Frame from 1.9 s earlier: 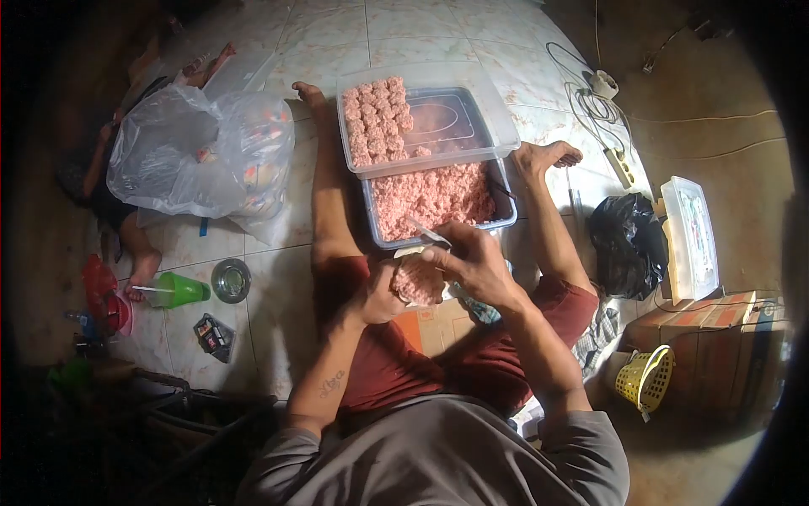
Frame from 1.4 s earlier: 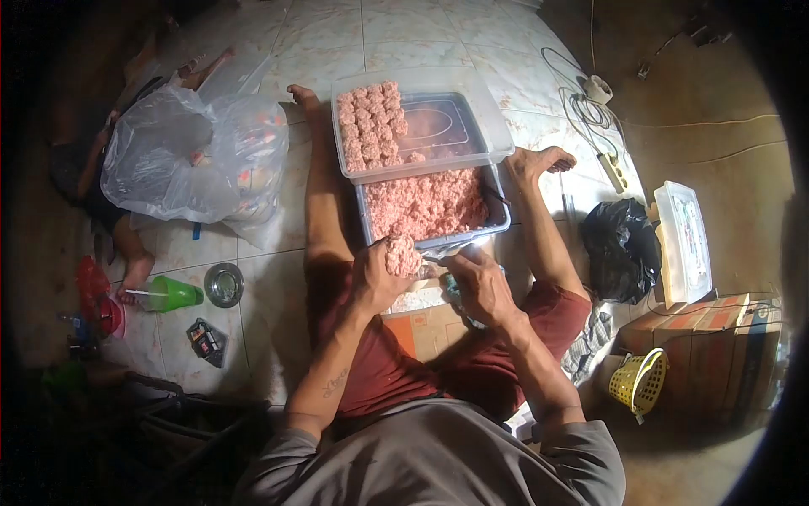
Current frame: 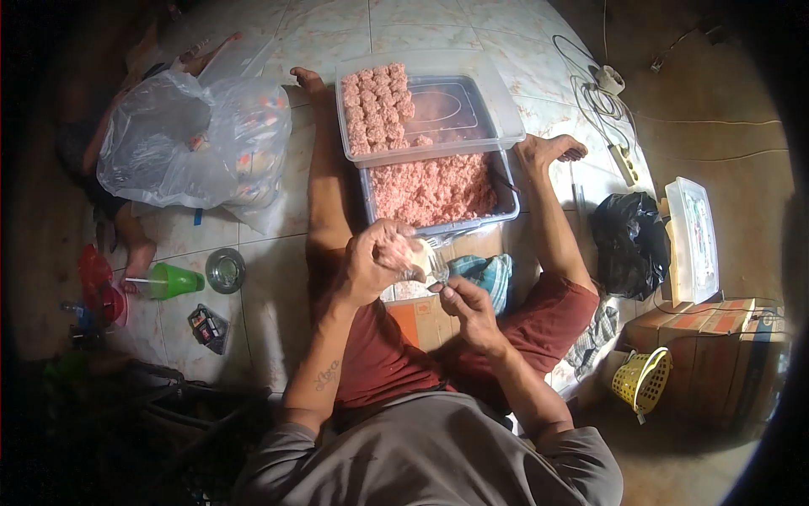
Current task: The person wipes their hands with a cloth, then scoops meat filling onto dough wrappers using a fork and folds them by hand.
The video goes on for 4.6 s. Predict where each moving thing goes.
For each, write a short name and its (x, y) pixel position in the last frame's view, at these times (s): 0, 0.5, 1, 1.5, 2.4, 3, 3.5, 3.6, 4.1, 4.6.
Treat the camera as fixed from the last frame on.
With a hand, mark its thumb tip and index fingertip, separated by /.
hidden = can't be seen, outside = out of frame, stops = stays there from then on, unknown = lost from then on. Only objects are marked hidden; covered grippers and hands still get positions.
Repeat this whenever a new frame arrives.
metal fork: (441, 278) (449, 269) (452, 258) (435, 265) (443, 260) (431, 264) (430, 264) (460, 239) (493, 243) (430, 263)
meat-filled dumpling: (393, 253) (377, 251) (387, 247) (401, 254) (406, 256) (405, 249) (404, 252) (378, 251) (387, 264) (400, 250)
left hand: (424, 272)/(404, 229) (416, 272)/(391, 238) (423, 265)/(399, 233) (408, 255)/(402, 247) (434, 273)/(419, 256) (429, 264)/(413, 246) (424, 267)/(408, 251) (412, 261)/(395, 249) (419, 281)/(406, 255) (424, 258)/(407, 241)
right hand: (445, 291)/(434, 293) (454, 285)/(449, 281) (457, 276)/(457, 268) (450, 274)/(451, 273) (466, 277)/(465, 273) (451, 276)/(453, 274) (451, 274)/(451, 267) (472, 262)/(471, 253) (500, 247)/(498, 244) (450, 271)/(451, 270)

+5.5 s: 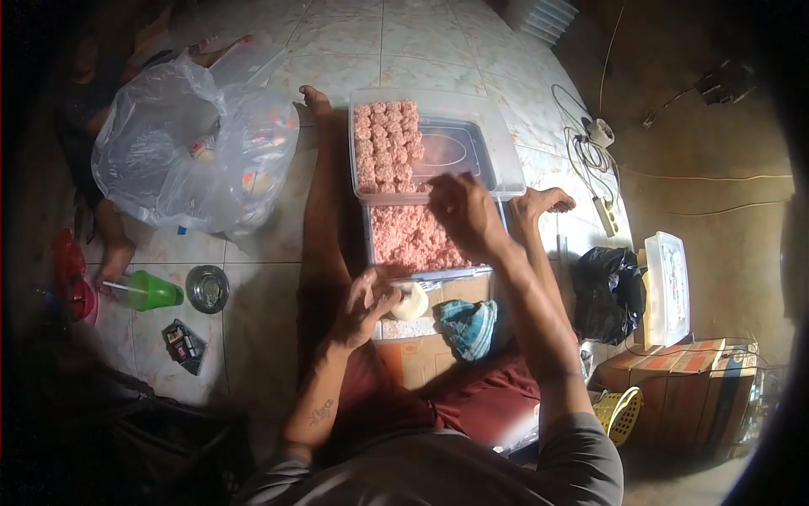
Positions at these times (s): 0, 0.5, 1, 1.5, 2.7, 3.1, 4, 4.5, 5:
meat-filled dumpling: (437, 199) (436, 167) (418, 156) (416, 149) (419, 173) stops
left hand: (397, 291)/(399, 266) (387, 298)/(392, 292) (389, 298)/(393, 291) (391, 300)/(394, 290) (403, 310)/(407, 302) (430, 128)/(421, 132) (453, 134)/(454, 118) (412, 319)/(413, 307) (416, 310)/(406, 304)
right hand: (436, 200)/(435, 196) (431, 158)/(437, 155) (433, 147)/(432, 138) (431, 143)/(431, 125) (496, 151)/(497, 158) (554, 264)/(545, 272) (546, 275)/(541, 274) (476, 247)/(484, 248) (484, 228)/(486, 221)

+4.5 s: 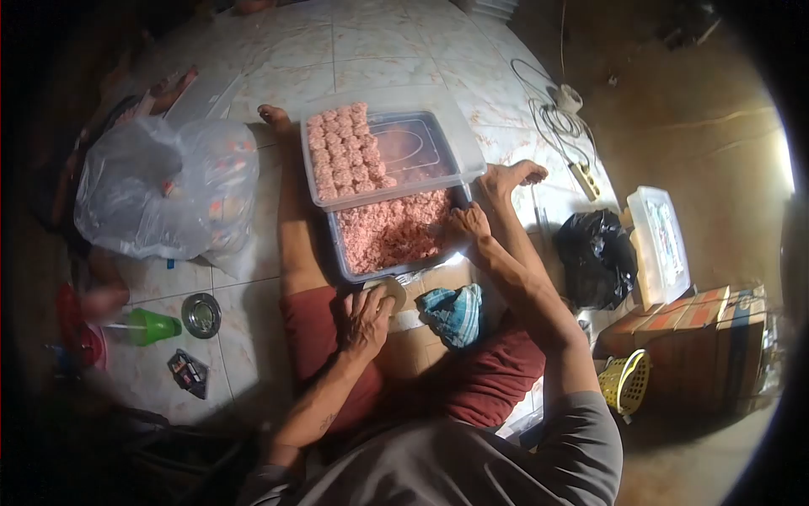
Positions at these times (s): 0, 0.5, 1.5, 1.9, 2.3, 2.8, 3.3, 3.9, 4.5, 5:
metal fork: (449, 224) (450, 221) (452, 222) (462, 232) (447, 228) (390, 240) (392, 235) (405, 276) (398, 288) (393, 296)
round dough wrapper: hidden (385, 292) (384, 272) (380, 284) (396, 330) (396, 330) (401, 325) (379, 265) (377, 286) (372, 291)
left hand: (391, 314)/(389, 302) (392, 304)/(381, 300) (357, 256)/(388, 252) (347, 264)/(380, 259) (382, 301)/(406, 308) (398, 311)/(411, 313) (389, 296)/(411, 302) (329, 245)/(383, 230) (329, 259)/(390, 254) (324, 266)/(377, 255)
right hand: (447, 234)/(456, 232) (449, 213)/(450, 205) (463, 220)/(460, 212) (472, 240)/(469, 238) (445, 230)/(448, 229) (389, 233)/(391, 232) (396, 236)/(399, 238) (423, 293)/(414, 275) (424, 303)/(404, 289) (419, 311)/(404, 298)

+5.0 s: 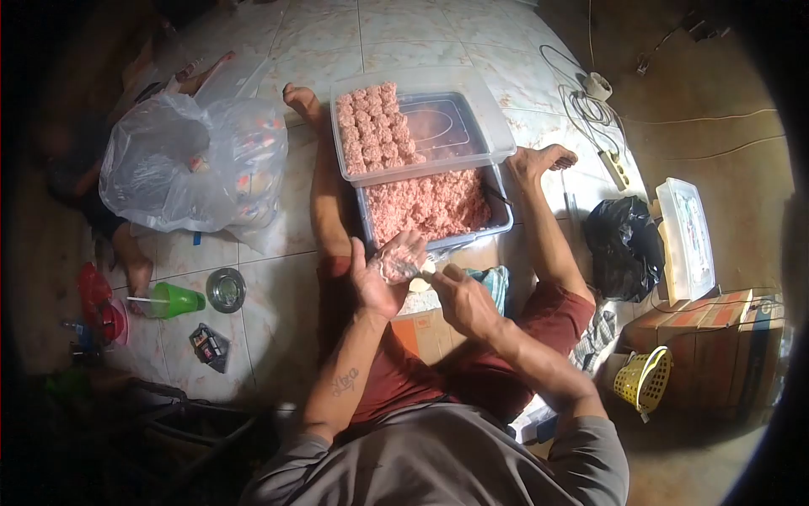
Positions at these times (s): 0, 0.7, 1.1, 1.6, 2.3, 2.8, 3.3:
metal fork: (420, 272) (398, 219) (416, 285) (437, 259) (450, 276) (435, 274) (438, 247)
round dough wrapper: (398, 266) (408, 313) (387, 262) (388, 276) (398, 290) (394, 282) (396, 273)
left hand: (351, 239)/(405, 230) (371, 277)/(419, 276) (339, 243)/(390, 227) (347, 246)/(406, 248) (361, 253)/(409, 261) (361, 247)/(411, 252) (415, 278)/(409, 263)
right hand: (445, 287)/(431, 274) (420, 211)/(415, 210) (443, 297)/(427, 285) (461, 282)/(450, 268) (477, 296)/(470, 284) (456, 290)/(446, 274) (441, 264)/(434, 257)

